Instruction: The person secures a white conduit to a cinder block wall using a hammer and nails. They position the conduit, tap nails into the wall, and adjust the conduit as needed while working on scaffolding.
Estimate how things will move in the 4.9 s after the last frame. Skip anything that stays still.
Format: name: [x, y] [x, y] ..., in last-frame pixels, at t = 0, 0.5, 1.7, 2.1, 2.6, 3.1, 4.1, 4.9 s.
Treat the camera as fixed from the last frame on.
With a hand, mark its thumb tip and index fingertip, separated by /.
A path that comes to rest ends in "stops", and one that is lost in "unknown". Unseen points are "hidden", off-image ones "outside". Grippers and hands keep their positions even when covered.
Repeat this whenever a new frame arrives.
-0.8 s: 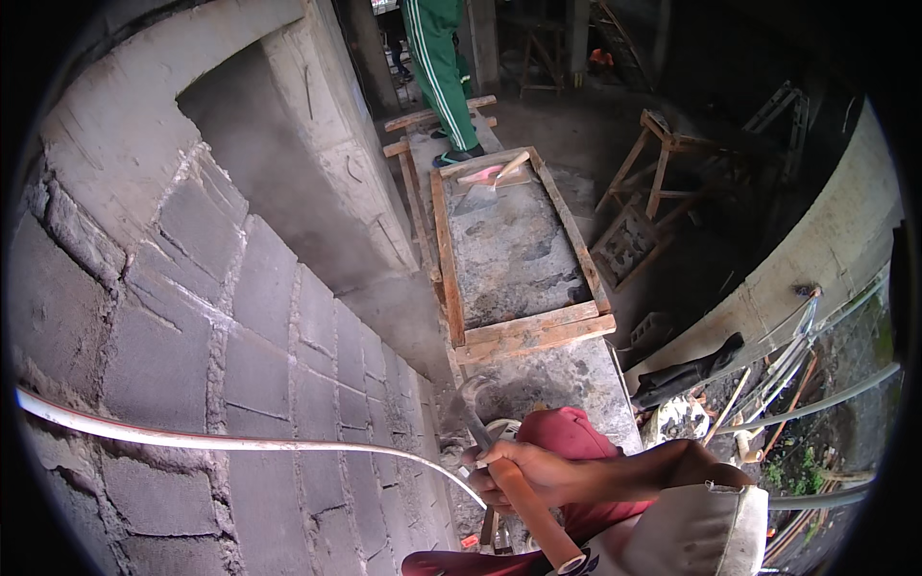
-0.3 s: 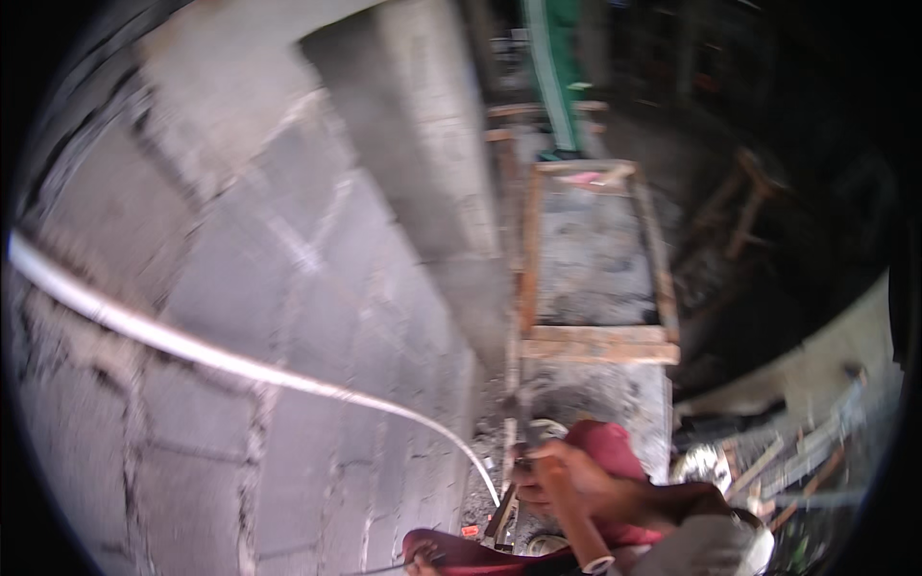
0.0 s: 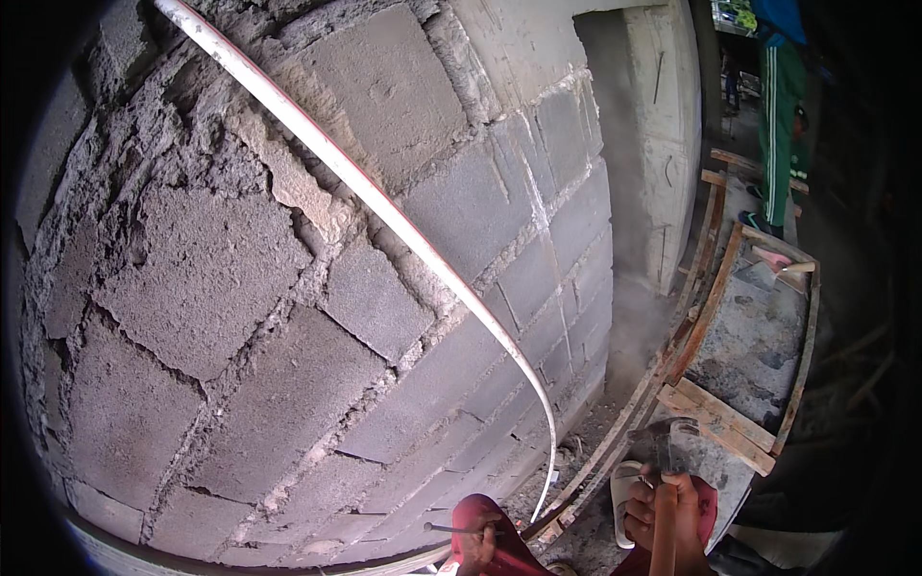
claw hammer with orange handle: [668, 492] [618, 492] [636, 460] [630, 513] [574, 560] [558, 497] [478, 351] [520, 393]
long steel nail-shaped chisel: [461, 531] hidden [558, 416] [563, 433] [529, 487] [285, 439] [204, 456] [207, 458]
left hand: [478, 516]/[473, 504] [509, 492]/[503, 476] [590, 452]/[583, 447] [580, 454]/[581, 455] [530, 501]/[539, 495] [309, 461]/[324, 453] [201, 433]/[212, 394] [202, 433]/[211, 395]
right hand: [671, 472]/[646, 469] [613, 483]/[599, 494] [626, 452]/[598, 465] [637, 508]/[608, 516] [574, 569]/[560, 567] [548, 504]/[537, 496] [466, 367]/[481, 361] [492, 405]/[500, 393]

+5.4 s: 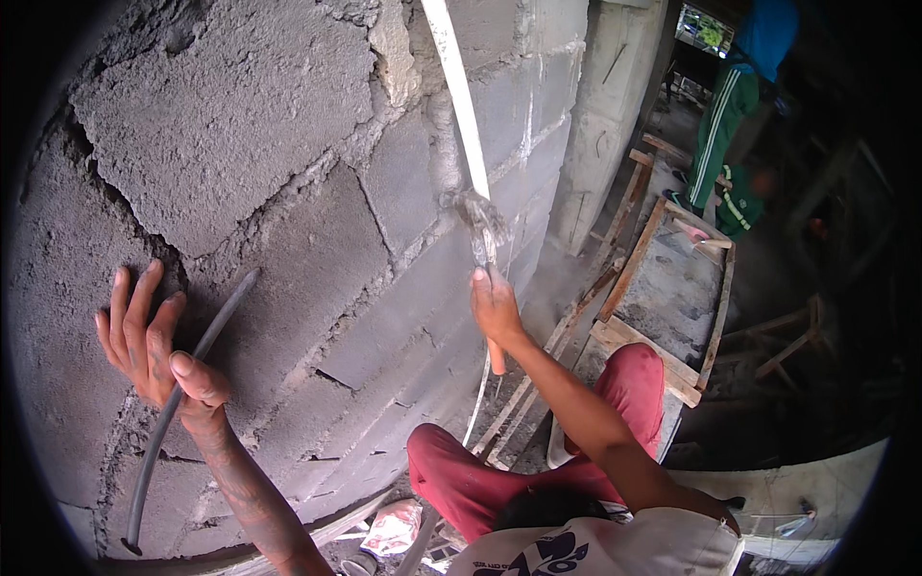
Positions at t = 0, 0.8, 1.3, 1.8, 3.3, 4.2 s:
claw hammer with orange handle: [488, 271] [559, 291] [551, 300] [566, 235] [578, 238] [550, 248]
right hand: [480, 277]/[476, 290] [516, 300]/[505, 302] [539, 314]/[528, 310] [514, 256]/[512, 258] [543, 256]/[528, 267] [521, 258]/[509, 275]

